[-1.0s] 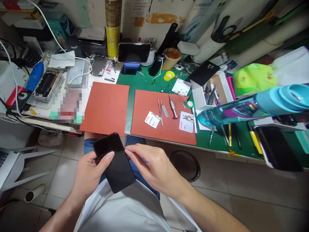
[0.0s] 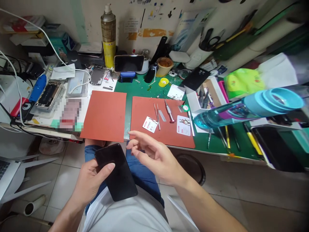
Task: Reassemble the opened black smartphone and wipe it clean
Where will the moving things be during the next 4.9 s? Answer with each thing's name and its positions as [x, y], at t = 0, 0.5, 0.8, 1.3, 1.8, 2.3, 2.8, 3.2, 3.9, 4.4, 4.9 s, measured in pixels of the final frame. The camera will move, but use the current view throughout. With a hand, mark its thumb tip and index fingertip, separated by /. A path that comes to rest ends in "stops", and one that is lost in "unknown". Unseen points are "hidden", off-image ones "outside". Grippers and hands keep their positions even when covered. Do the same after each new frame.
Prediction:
black smartphone: [116, 172] [118, 177] [121, 178] [123, 175] [124, 175] [124, 174] [127, 181] [126, 180] [128, 180] [128, 173] [127, 164]
left hand: [114, 163]/[115, 161] [112, 163]/[114, 163] [116, 163]/[119, 159] [123, 168]/[126, 163] [124, 168]/[127, 164] [124, 168]/[127, 168] [127, 169]/[127, 172] [128, 168]/[129, 168] [127, 167]/[129, 167] [128, 165]/[129, 163] [127, 161]/[129, 157]
right hand: [132, 150]/[128, 145] [131, 144]/[132, 152] [128, 157]/[125, 152] [132, 151]/[129, 151] [138, 147]/[133, 155] [136, 152]/[133, 152] [136, 148]/[134, 154] [137, 147]/[134, 154] [138, 149]/[133, 151] [139, 149]/[134, 151] [138, 151]/[133, 149]

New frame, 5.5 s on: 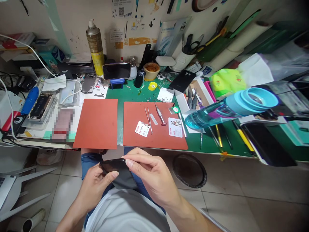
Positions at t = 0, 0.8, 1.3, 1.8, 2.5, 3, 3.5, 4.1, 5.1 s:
black smartphone: [119, 173] [122, 179] [125, 189] [131, 194] [125, 193] [100, 180] [97, 183] [99, 185] [105, 179]
left hand: [118, 171]/[121, 167] [122, 175]/[124, 179] [128, 179]/[131, 183] [118, 172]/[120, 163] [109, 172]/[107, 161] [103, 178]/[103, 162] [102, 183]/[97, 165] [110, 188]/[102, 168] [113, 181]/[108, 165]
right hand: [126, 161]/[120, 159] [128, 158]/[128, 163] [131, 161]/[134, 165] [131, 180]/[127, 177] [131, 179]/[126, 177] [114, 194]/[111, 184] [129, 186]/[122, 187] [132, 184]/[130, 194] [149, 178]/[146, 181]

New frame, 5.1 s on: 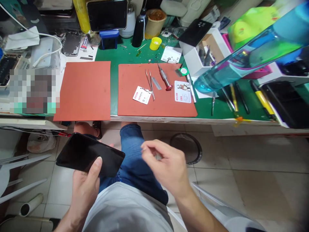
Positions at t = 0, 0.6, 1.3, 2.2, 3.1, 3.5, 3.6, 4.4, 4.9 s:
black smartphone: [91, 155] [99, 152] [116, 163] [117, 163] [118, 163] [119, 161] [120, 164] [126, 171] [127, 171]
left hand: [100, 155]/[96, 141] [100, 148]/[101, 138] [117, 161]/[121, 155] [123, 166]/[125, 170] [124, 168]/[124, 172] [124, 168]/[121, 180] [125, 168]/[124, 178] [127, 171]/[134, 167] [133, 171]/[138, 166]
right hand: [146, 150]/[143, 154] [214, 148]/[218, 155] [129, 150]/[127, 154] [137, 153]/[130, 159] [137, 155]/[131, 160] [138, 151]/[134, 159] [150, 145]/[145, 151] [152, 152]/[147, 147] [129, 152]/[133, 155]

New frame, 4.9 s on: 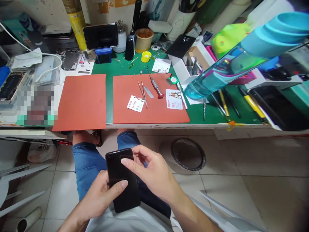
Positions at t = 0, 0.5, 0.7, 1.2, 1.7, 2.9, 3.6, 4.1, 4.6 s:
black smartphone: [123, 180] [123, 175] [120, 170] [123, 164] [121, 165] [115, 158] [116, 159] [122, 165] [124, 172]
left hand: [128, 180]/[134, 174] [131, 180]/[134, 169] [125, 173]/[128, 167] [129, 165]/[128, 160] [128, 167]/[129, 161] [121, 158]/[120, 151] [121, 159]/[120, 153] [128, 165]/[128, 162] [125, 165]/[133, 167]
right hand: [123, 160]/[129, 163] [135, 161]/[132, 154] [166, 149]/[165, 148] [137, 170]/[133, 162] [134, 166]/[131, 168] [140, 170]/[136, 164] [146, 169]/[136, 169] [147, 166]/[138, 171] [133, 180]/[127, 166]

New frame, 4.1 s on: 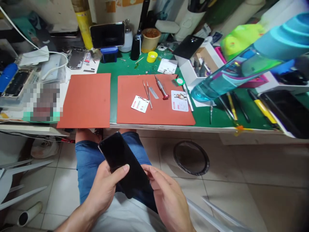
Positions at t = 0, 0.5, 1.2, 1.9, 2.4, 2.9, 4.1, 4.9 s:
black smartphone: [124, 164] [126, 171] [106, 162] [99, 162] [96, 161] [102, 165] [107, 164] [112, 171]
black phone back cover: [188, 47] [188, 47] [188, 47] [196, 20] [148, 101] [113, 160] [112, 162] [115, 170]
left hand: [131, 164]/[130, 161] [127, 164]/[135, 166] [103, 153]/[109, 142] unknown
right hand: [149, 167]/[140, 171] [135, 179]/[129, 165] [118, 190]/[112, 176] [163, 37]/[174, 32] unknown

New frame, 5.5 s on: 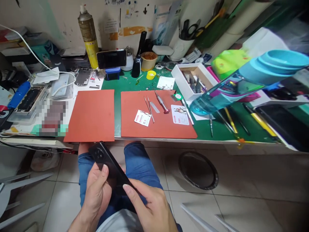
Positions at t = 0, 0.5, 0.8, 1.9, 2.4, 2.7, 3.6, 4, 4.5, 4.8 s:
black smartphone: [115, 173] [116, 178] [117, 179] [117, 171] [115, 173] [117, 171] [121, 169] [123, 169] [120, 167] [120, 171]
black phone back cover: [114, 173] [115, 179] [115, 180] [117, 171] [116, 173] [116, 172] [120, 170] [121, 170] [119, 168] [120, 171]
left hand: [108, 164]/[110, 162] [115, 170]/[110, 166] [113, 172]/[109, 165] [116, 157]/[116, 148] [99, 151]/[115, 146] [100, 155]/[112, 144] [124, 169]/[112, 145] [129, 175]/[112, 145] [120, 167]/[113, 146] [113, 158]/[117, 155]
right hand: [127, 187]/[119, 188] [125, 194]/[119, 186] [130, 197]/[119, 192] [122, 195]/[121, 182] [136, 197]/[141, 170] [128, 198]/[124, 179] [131, 197]/[127, 180] [132, 196]/[128, 180] [130, 194]/[130, 184] [125, 195]/[127, 188]

